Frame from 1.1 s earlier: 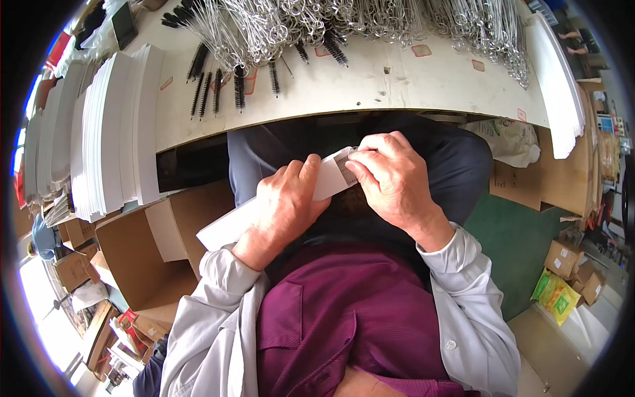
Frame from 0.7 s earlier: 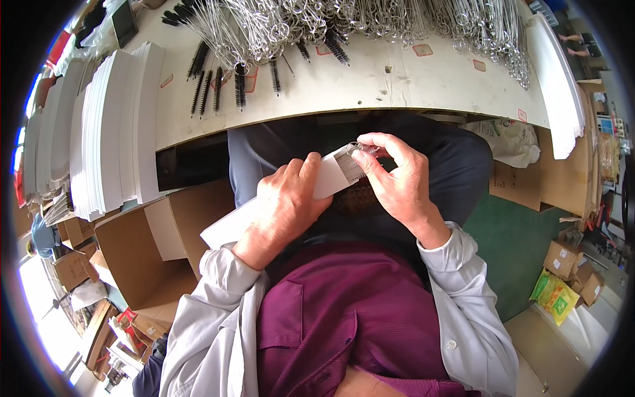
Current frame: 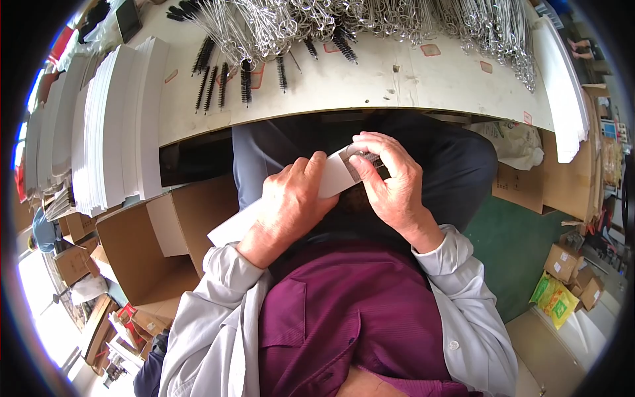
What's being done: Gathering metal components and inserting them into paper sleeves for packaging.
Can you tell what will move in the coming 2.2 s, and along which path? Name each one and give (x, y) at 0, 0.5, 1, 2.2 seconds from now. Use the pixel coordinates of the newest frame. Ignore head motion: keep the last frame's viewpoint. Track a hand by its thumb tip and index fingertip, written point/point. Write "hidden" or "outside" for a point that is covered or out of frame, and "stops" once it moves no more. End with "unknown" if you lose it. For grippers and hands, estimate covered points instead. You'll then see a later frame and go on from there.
long white paper sleeve box: (290, 199) (289, 199) (300, 195) (322, 190)
left hand: (328, 188)/(321, 158) (332, 189)/(321, 157) (336, 189)/(322, 155) (344, 196)/(343, 158)
right hand: (356, 158)/(358, 148) (348, 164)/(349, 154) (345, 173)/(357, 134) (354, 170)/(355, 160)

